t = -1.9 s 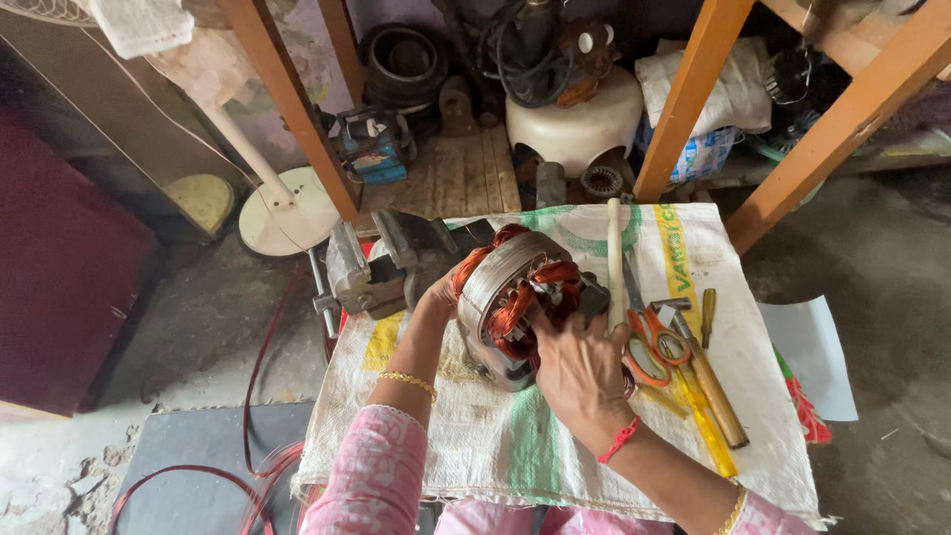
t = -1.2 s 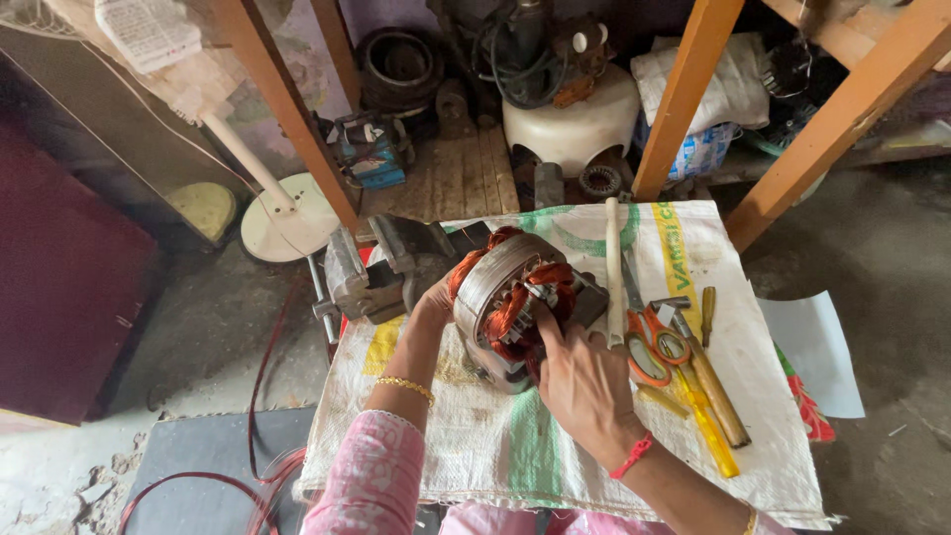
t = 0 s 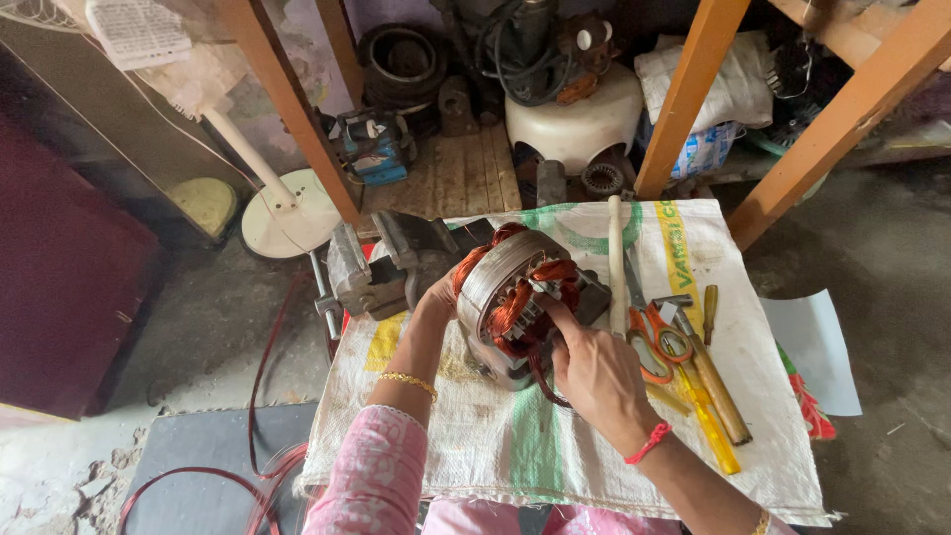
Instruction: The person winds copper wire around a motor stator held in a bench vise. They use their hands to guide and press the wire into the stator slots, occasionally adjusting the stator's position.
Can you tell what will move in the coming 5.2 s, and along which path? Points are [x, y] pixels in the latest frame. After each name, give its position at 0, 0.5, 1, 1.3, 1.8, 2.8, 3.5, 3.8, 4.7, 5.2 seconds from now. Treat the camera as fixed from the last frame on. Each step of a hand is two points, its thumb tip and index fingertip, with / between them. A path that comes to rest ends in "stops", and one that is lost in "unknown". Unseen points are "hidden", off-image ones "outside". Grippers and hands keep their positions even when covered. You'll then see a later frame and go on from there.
loose copper wire coil loop: [547, 383] [556, 376] [552, 373] [550, 375] [546, 387] [558, 367] [563, 375] [563, 380] [546, 376] [546, 376]
left hand: [490, 267]/[503, 250] [489, 267]/[504, 253] [486, 265]/[505, 258] [488, 279]/[506, 255] [494, 284]/[503, 248] [495, 264]/[510, 250] [493, 276]/[506, 251] [489, 287]/[502, 251] [490, 268]/[501, 249] [497, 288]/[512, 246]
right hand: [568, 347]/[553, 296] [570, 331]/[558, 311] [570, 330]/[546, 311] [567, 331]/[551, 307] [560, 333]/[556, 308] [545, 329]/[557, 318] [552, 325]/[567, 328] [561, 342]/[558, 316] [618, 387]/[632, 380] [577, 330]/[582, 318]

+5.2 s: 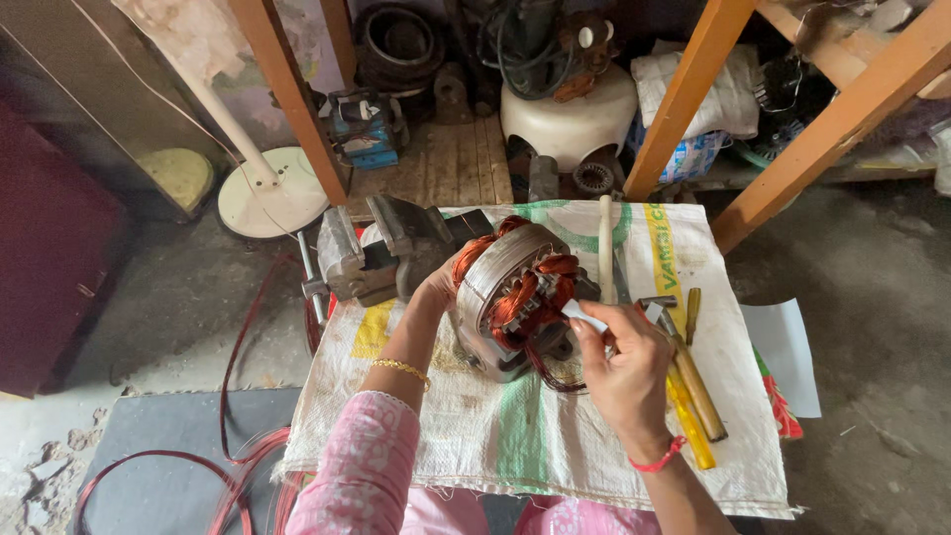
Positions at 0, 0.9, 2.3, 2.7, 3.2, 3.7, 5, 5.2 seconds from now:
left hand: [496, 279]/[511, 239] [507, 268]/[520, 248] [508, 266]/[519, 256] [507, 267]/[516, 256] [508, 271]/[517, 255] [506, 269]/[515, 252] [481, 238]/[507, 248] [488, 245]/[506, 248]
right hand: [581, 323]/[586, 311] [554, 310]/[556, 305] [558, 311]/[553, 298] [557, 314]/[550, 297] [562, 316]/[558, 310] [561, 319]/[557, 300] [562, 323]/[555, 307] [557, 326]/[552, 311]

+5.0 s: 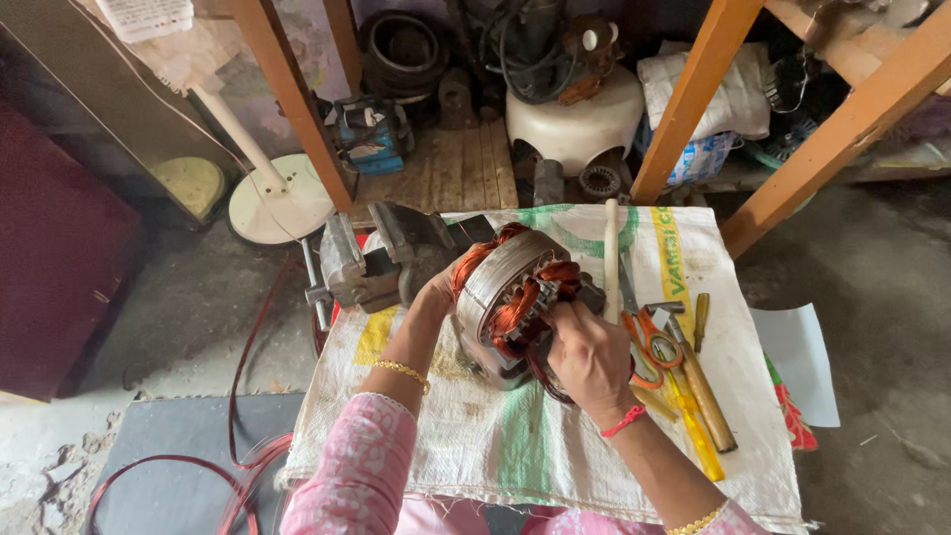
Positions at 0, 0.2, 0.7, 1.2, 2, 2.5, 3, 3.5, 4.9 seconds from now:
left hand: [483, 241]/[509, 251] [490, 248]/[509, 251] [488, 241]/[514, 254] [493, 249]/[513, 250] [490, 255]/[505, 246] [491, 256]/[505, 247] [494, 258]/[508, 250] [496, 256]/[511, 248] [441, 302]/[443, 294]
right hand: [564, 329]/[557, 313] [558, 332]/[554, 317] [560, 321]/[560, 309] [552, 322]/[552, 310] [550, 308]/[569, 295] [539, 307]/[555, 277] [537, 299]/[553, 272] [552, 314]/[562, 302] [636, 341]/[645, 325]

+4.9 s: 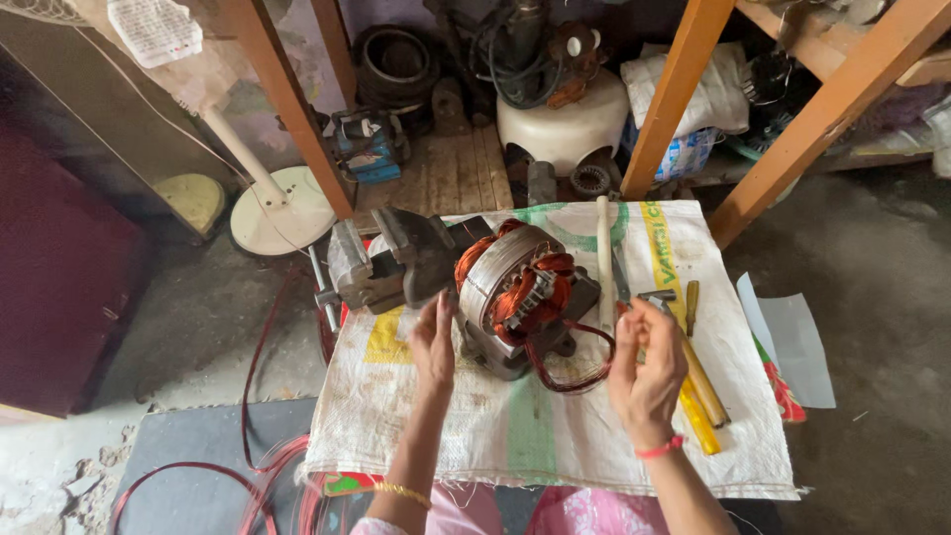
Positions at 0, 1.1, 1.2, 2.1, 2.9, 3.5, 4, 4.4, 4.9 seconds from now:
loose copper wire coil loop: [571, 360] [571, 360] [571, 360] [571, 360] [577, 325] [645, 367] [652, 370] [626, 358] [618, 370]
left hand: [443, 303]/[445, 296] [460, 343]/[461, 337] [461, 345]/[460, 339] [519, 363]/[452, 309] [538, 348]/[471, 281] [479, 272]/[486, 270] [471, 259]/[480, 269] [495, 266]/[497, 268] [485, 285]/[481, 270]
right hand: [627, 329]/[635, 313] [591, 368]/[586, 350] [589, 373]/[586, 353] [588, 250]/[561, 257] [565, 259]/[533, 266] [555, 324]/[573, 317] [548, 329]/[564, 313] [540, 329]/[569, 327] [539, 341]/[573, 331]

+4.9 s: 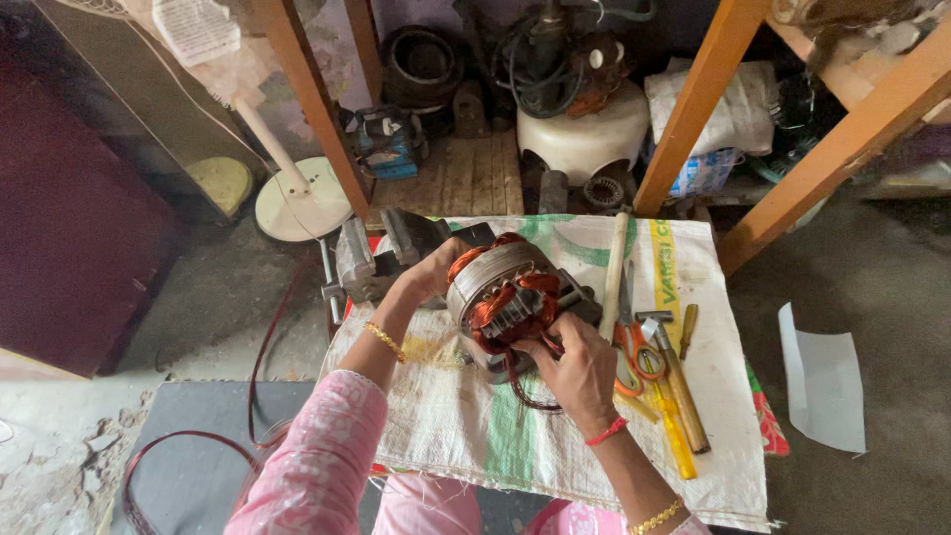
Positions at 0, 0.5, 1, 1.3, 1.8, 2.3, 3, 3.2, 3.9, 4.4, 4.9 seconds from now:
loose copper wire coil loop: [535, 379] [536, 372] [574, 370] [581, 369] [575, 354] [596, 366] [541, 376] [541, 369] [557, 377] [568, 391] [551, 402]
left hand: [481, 282]/[480, 268] [478, 284]/[476, 270] [483, 281]/[475, 269] [483, 284]/[473, 268] [484, 277]/[479, 275] [479, 280]/[482, 274] [482, 268]/[479, 276] [488, 268]/[478, 279] [488, 282]/[482, 284] [488, 278]/[483, 274] [425, 333]/[427, 338]
right hand: [520, 342]/[554, 335] [543, 346]/[565, 330] [487, 352]/[510, 355] [481, 358]/[517, 377] [485, 347]/[498, 352] [504, 347]/[535, 331] [528, 335]/[543, 320] [524, 326]/[549, 325] [564, 337]/[564, 344] [594, 371]/[590, 393] [554, 349]/[562, 354]

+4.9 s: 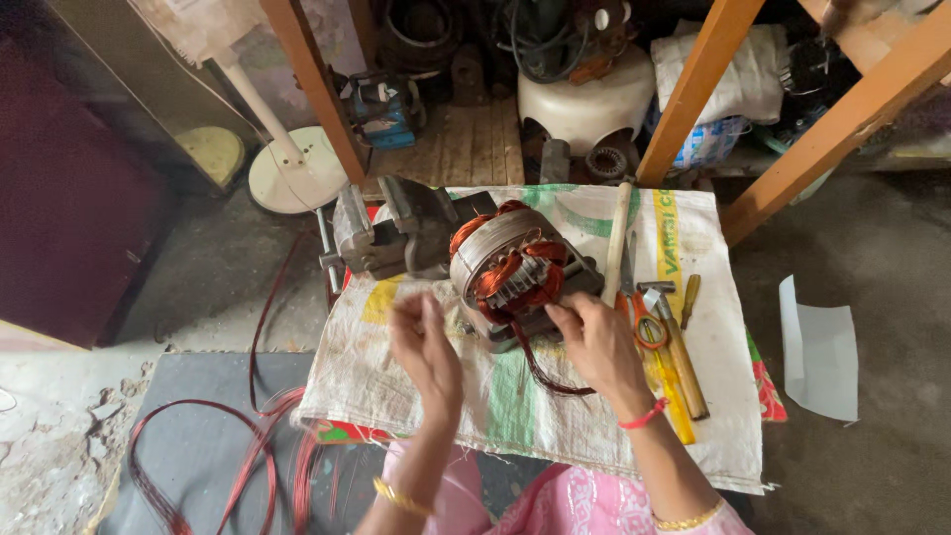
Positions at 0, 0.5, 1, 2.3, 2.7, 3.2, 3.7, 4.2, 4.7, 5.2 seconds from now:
loose copper wire coil loop: [553, 364] [552, 368] [564, 367] [579, 368] [573, 370] [579, 359] [581, 353] [572, 368] [556, 364] [537, 292]
left hand: [429, 294]/[431, 299] [521, 319]/[530, 329] [520, 319]/[531, 312] [529, 293]/[531, 275] [531, 304]/[527, 316] [537, 300]/[544, 266] [570, 422]/[571, 355] [572, 341]/[579, 332] [549, 338]/[562, 322] [528, 312]/[528, 317]
right hand: [558, 311]/[567, 316] [554, 311]/[551, 318] [582, 338]/[566, 348] [657, 382]/[611, 376] [661, 384]/[602, 382] [662, 376]/[621, 373] [630, 378]/[605, 378] [601, 396]/[590, 355] [520, 371]/[539, 326] [563, 283]/[560, 282]

